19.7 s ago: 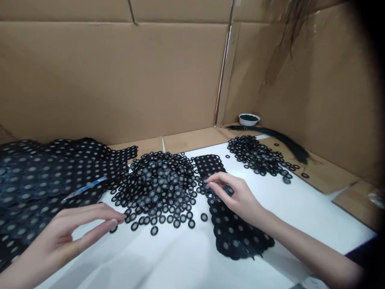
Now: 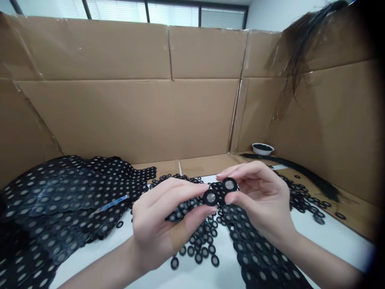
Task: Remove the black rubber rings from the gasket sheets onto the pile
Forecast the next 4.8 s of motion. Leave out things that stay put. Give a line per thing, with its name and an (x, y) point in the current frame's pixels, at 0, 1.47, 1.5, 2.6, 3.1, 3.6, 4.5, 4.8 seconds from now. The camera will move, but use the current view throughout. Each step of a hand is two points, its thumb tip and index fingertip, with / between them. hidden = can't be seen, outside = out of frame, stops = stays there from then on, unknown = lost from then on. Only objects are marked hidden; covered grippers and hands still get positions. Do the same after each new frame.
black rubber ring: (230, 185) (225, 178) (226, 179) (242, 194) (255, 208) (256, 223) stops
black rubber ring: (211, 197) (191, 175) (191, 176) (193, 179) (193, 181) stops
left hand: (207, 208)/(209, 190) (187, 184)/(190, 171) (187, 184)/(190, 171) (189, 186)/(192, 174) (190, 187)/(193, 176) stops
right hand: (220, 196)/(232, 180) (212, 189)/(219, 169) (212, 190)/(220, 170) (216, 213)/(249, 191) (250, 243)/(249, 200) (258, 274)/(250, 211) outside/(257, 214) outside/(258, 216)

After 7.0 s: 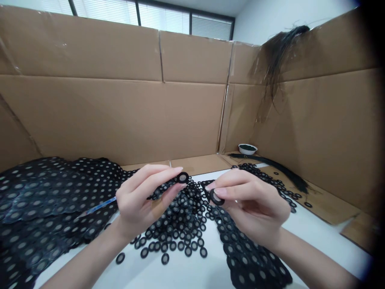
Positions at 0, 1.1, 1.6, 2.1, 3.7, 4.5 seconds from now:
black rubber ring: (217, 197) (219, 186) (221, 190) hidden hidden hidden
black rubber ring: (183, 177) (183, 179) (183, 179) (176, 173) hidden hidden
blue craft knife: (98, 207) (98, 207) (98, 207) (98, 207) (107, 206) (133, 206)
narrow black gasket sheet: (242, 241) (242, 241) (242, 241) (242, 241) (242, 241) outside
left hand: (179, 183)/(182, 172) (180, 184)/(183, 174) (180, 185)/(182, 174) (172, 178)/(175, 167) (109, 211)/(109, 205) (151, 206)/(152, 191)
right hand: (217, 195)/(216, 197) (211, 200)/(223, 180) (213, 200)/(229, 184) (178, 191)/(180, 187) (225, 203)/(242, 209) (233, 214)/(242, 200)

